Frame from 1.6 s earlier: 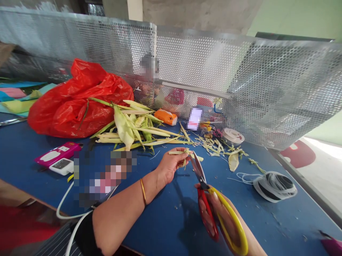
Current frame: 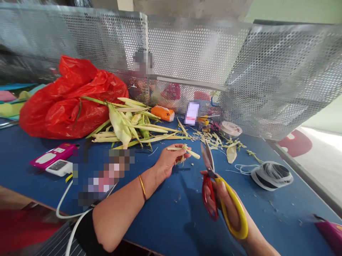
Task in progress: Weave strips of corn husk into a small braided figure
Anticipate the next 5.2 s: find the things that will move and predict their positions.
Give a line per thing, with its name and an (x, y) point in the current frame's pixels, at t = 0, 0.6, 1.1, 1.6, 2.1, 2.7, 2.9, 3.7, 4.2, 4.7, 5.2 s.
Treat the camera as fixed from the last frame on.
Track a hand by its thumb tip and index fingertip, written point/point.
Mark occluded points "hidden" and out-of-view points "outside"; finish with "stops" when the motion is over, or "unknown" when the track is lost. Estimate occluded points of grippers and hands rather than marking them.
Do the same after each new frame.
red and yellow handled scissors: (216, 185) (211, 188) (211, 188) (211, 188) (211, 188) (220, 182) (224, 179) (227, 185) (226, 188) stops
small braided corn husk figure: (184, 151) (181, 147) (183, 148) (185, 148) (184, 149) (187, 149) (190, 153) (193, 165) (194, 167) (193, 169) (193, 171)
left hand: (188, 150)/(185, 147) (183, 144)/(179, 142) (186, 146)/(184, 145) (186, 147)/(185, 145) (186, 147)/(185, 145) (188, 147)/(186, 149) (192, 152)/(191, 154) (198, 162)/(192, 169) (198, 164)/(192, 170) (198, 166)/(194, 171) (198, 166)/(195, 172)
right hand: (216, 180)/(201, 174) (210, 192)/(201, 180) (203, 187)/(200, 179) (200, 190)/(200, 177) (201, 190)/(201, 178) (214, 189)/(211, 173) (217, 183)/(213, 168) (222, 193)/(211, 180) (220, 196)/(210, 180) (224, 202)/(211, 184) (220, 196)/(212, 181)

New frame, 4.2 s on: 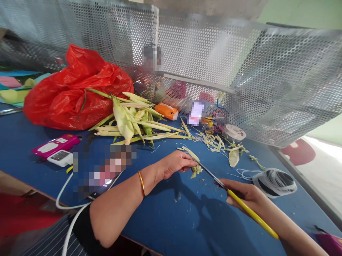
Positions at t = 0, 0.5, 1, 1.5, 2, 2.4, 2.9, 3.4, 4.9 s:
red and yellow handled scissors: (228, 191) (229, 193) (228, 192) (223, 181) (241, 193) stops
small braided corn husk figure: (197, 167) (195, 170) (196, 171) (199, 160) (194, 152) (192, 151) (190, 154) (194, 157) (197, 161)
left hand: (202, 165)/(195, 170) (201, 167)/(196, 171) (202, 167)/(197, 173) (201, 161)/(198, 159) (197, 153)/(196, 151) (198, 153)/(196, 152) (196, 153)/(194, 153) (201, 155)/(199, 155) (206, 163)/(203, 164)
right hand: (222, 198)/(212, 182) (226, 206)/(212, 186) (221, 199)/(213, 183) (222, 183)/(224, 176) (198, 164)/(196, 161) (189, 157)/(187, 161) (193, 162)/(194, 169) (206, 155)/(203, 158) (202, 156)/(200, 159)

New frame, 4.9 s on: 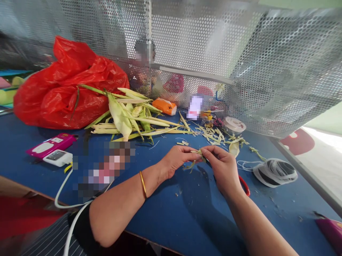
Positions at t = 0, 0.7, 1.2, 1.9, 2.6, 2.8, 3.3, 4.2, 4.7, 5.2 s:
small braided corn husk figure: (197, 154) (199, 154) (199, 152) (197, 153) (199, 155) (197, 149) (195, 146) (191, 147) stops
left hand: (206, 156)/(203, 158) (206, 157)/(201, 158) (203, 157)/(201, 156) (197, 153)/(200, 153) (204, 155)/(200, 161) (201, 149)/(200, 152) (198, 145)/(197, 149) (197, 144)/(195, 146) (196, 145)/(192, 146) (198, 150)/(197, 149)
right hand: (202, 149)/(200, 152) (202, 148)/(201, 152) (200, 149)/(199, 151) (200, 149)/(200, 152) (200, 150)/(199, 153) (209, 143)/(203, 144) (192, 152)/(190, 153) (197, 153)/(195, 157) (190, 157)/(191, 162) (194, 155)/(193, 159)

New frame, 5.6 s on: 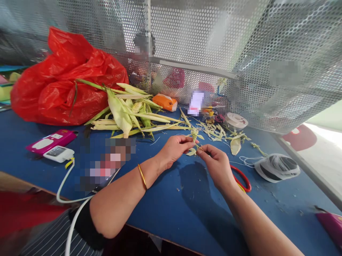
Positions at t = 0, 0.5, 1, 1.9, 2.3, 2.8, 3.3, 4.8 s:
small braided corn husk figure: (194, 141) (191, 143) (192, 143) (191, 145) (191, 143) (186, 144) (189, 143) (187, 140)
right hand: (197, 150)/(198, 156) (195, 151)/(195, 156) (198, 150)/(199, 155) (194, 154)/(193, 160) (189, 152)/(190, 159) (195, 150)/(194, 155) (196, 151)/(195, 157) (201, 145)/(198, 150)

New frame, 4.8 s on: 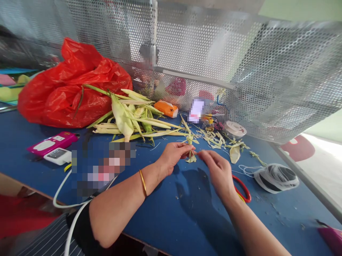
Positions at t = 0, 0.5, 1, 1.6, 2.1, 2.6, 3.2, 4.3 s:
small braided corn husk figure: (190, 147) (201, 155) (201, 154) (232, 149) (254, 151) (250, 151) (246, 149) (246, 149)
short oval corn husk piece: (235, 154) (235, 154) (235, 154) hidden hidden (237, 143) (214, 146) (214, 146)
left hand: (197, 147)/(196, 150) (203, 160)/(202, 164) (205, 156)/(202, 162) (200, 154)/(197, 156) (200, 159)/(199, 161) (199, 162)/(200, 164) (197, 159)/(199, 161) (181, 135)/(184, 139)
right hand: (201, 152)/(198, 157) (201, 151)/(204, 146) (203, 151)/(202, 148) (228, 141)/(232, 147) (227, 153)/(229, 153) (239, 153)/(239, 156) (202, 131)/(205, 135) (192, 130)/(196, 128)

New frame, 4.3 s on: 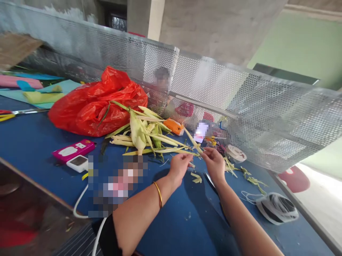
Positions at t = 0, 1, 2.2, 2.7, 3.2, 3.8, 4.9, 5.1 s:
long tapered corn husk leaf: (194, 142) (197, 178) (202, 165) (204, 164) (199, 169) (200, 170) (203, 173) (203, 175)
left hand: (192, 155)/(194, 158) (203, 167)/(199, 171) (203, 173)/(203, 174) (207, 175)/(204, 177) (206, 172)/(204, 170) (205, 172)/(205, 171) (191, 155)/(192, 157) (191, 155)/(190, 156)
right hand: (201, 151)/(203, 149) (227, 167)/(230, 160) (204, 172)/(203, 176) (210, 173)/(209, 177) (207, 173)/(209, 183) (209, 173)/(208, 179) stops

